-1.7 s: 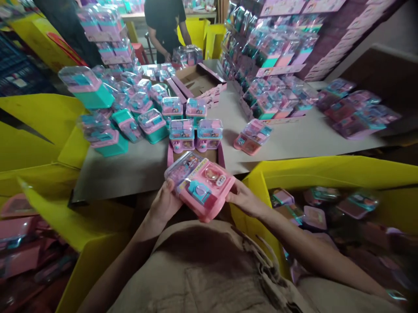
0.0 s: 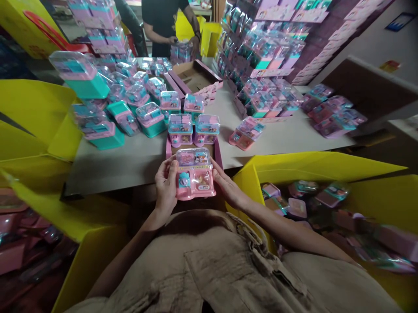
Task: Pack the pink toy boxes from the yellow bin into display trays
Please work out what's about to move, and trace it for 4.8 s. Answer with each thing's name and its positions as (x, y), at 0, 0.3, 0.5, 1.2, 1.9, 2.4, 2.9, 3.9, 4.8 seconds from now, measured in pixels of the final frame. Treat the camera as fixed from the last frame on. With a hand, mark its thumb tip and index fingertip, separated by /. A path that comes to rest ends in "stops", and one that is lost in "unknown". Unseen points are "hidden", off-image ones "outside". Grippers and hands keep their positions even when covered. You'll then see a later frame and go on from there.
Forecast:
pink toy box with clear lid: (246, 133) (246, 133) (246, 133) (246, 133) (246, 133) (246, 133) (246, 133) (234, 148) (217, 145)
pink toy box with clear lid: (194, 174) (195, 174) (198, 167) (194, 169) (206, 201) (186, 148) (184, 147) stops
left hand: (176, 160)/(177, 159) (176, 162)/(176, 163) (187, 169)/(184, 155) (182, 171)/(181, 162) unknown
right hand: (212, 169)/(204, 154) (211, 168)/(204, 156) (211, 169)/(205, 155) (200, 190)/(201, 159) (233, 213)/(198, 169) (185, 156)/(179, 133) (217, 126)/(220, 106) (240, 163)/(238, 132) (221, 150)/(221, 136)

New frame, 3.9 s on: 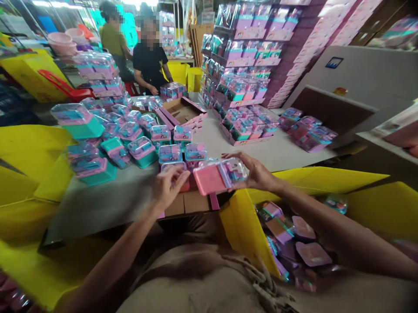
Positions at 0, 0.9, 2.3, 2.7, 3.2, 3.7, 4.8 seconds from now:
pink toy box with clear lid: (220, 176) (207, 170) (197, 169) (195, 171) (194, 173) (193, 167) (193, 167)
pink toy box with clear lid: (175, 176) (173, 175) (176, 175) (176, 173) (172, 176) (166, 174) (166, 174)
left hand: (190, 172)/(191, 170) (179, 178)/(178, 162) (191, 176)/(194, 160) (174, 177)/(174, 158) (169, 178)/(175, 158) (153, 178)/(146, 166) (97, 171)/(86, 154)
right hand: (227, 191)/(221, 160) (211, 176)/(210, 161) (206, 184)/(205, 184) (193, 177)/(186, 161) (191, 176)/(181, 163) (194, 186)/(188, 181) (180, 179)/(169, 173)

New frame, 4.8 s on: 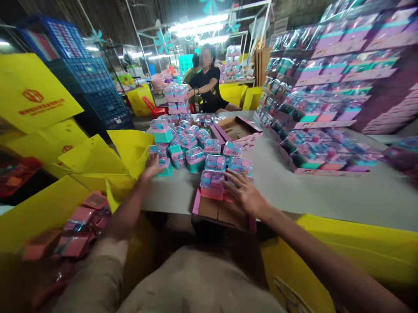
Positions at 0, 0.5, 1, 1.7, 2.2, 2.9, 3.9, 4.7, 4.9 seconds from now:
teal toy box with clear lid: (162, 165) (183, 183) (222, 213) (241, 204) (251, 206) (239, 204) stops
teal toy box with clear lid: (159, 153) (159, 153) (159, 153) (159, 153) (159, 153) (159, 153) (170, 177) (212, 200) (210, 198)
left hand: (163, 168)/(160, 154) (172, 188)/(178, 168) (209, 221)/(207, 192) (231, 219)/(226, 184) unknown
right hand: (227, 191)/(217, 183) (215, 176)/(206, 179) (238, 200)/(227, 193) (259, 205)/(249, 197) (243, 214)/(244, 184) (253, 214)/(249, 192) (237, 198)/(226, 181) (212, 203)/(202, 186) (215, 206)/(205, 186)

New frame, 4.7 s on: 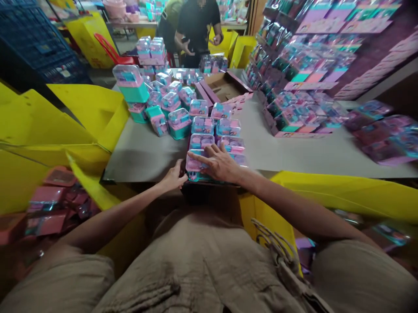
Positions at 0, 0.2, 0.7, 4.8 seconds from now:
left hand: (188, 177)/(188, 161) (184, 171)/(184, 154) (205, 169)/(215, 157) (183, 118)/(180, 123)
right hand: (201, 168)/(189, 151) (204, 170)/(193, 151) (224, 171)/(222, 151) (252, 58)/(256, 66)

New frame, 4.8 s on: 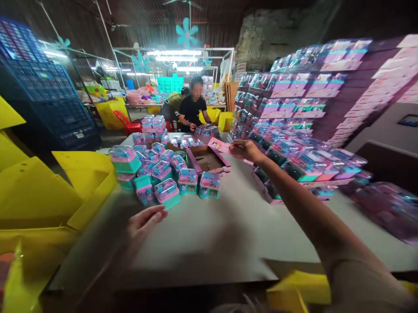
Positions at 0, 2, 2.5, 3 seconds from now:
pink cardboard display tray: (208, 158) (201, 233) stops
purple toy box with clear lid: hidden hidden outside (267, 263)
right hand: (229, 145)/(233, 151) outside outside (293, 235)/(267, 236)

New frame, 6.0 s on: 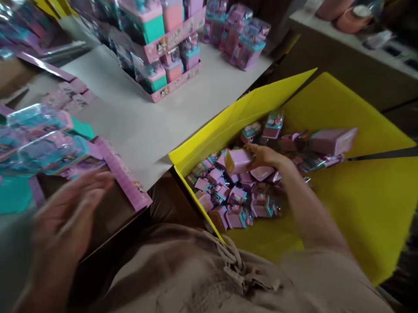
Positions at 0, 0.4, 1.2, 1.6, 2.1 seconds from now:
pink cardboard display tray: (95, 191) (95, 191) (95, 191) (125, 184) (133, 185)
purple toy box with clear lid: (240, 160) (133, 216) (5, 245) outside (31, 181)
right hand: (247, 171)/(239, 151) (175, 195)/(122, 235) (11, 267)/outside outside (48, 183)/outside

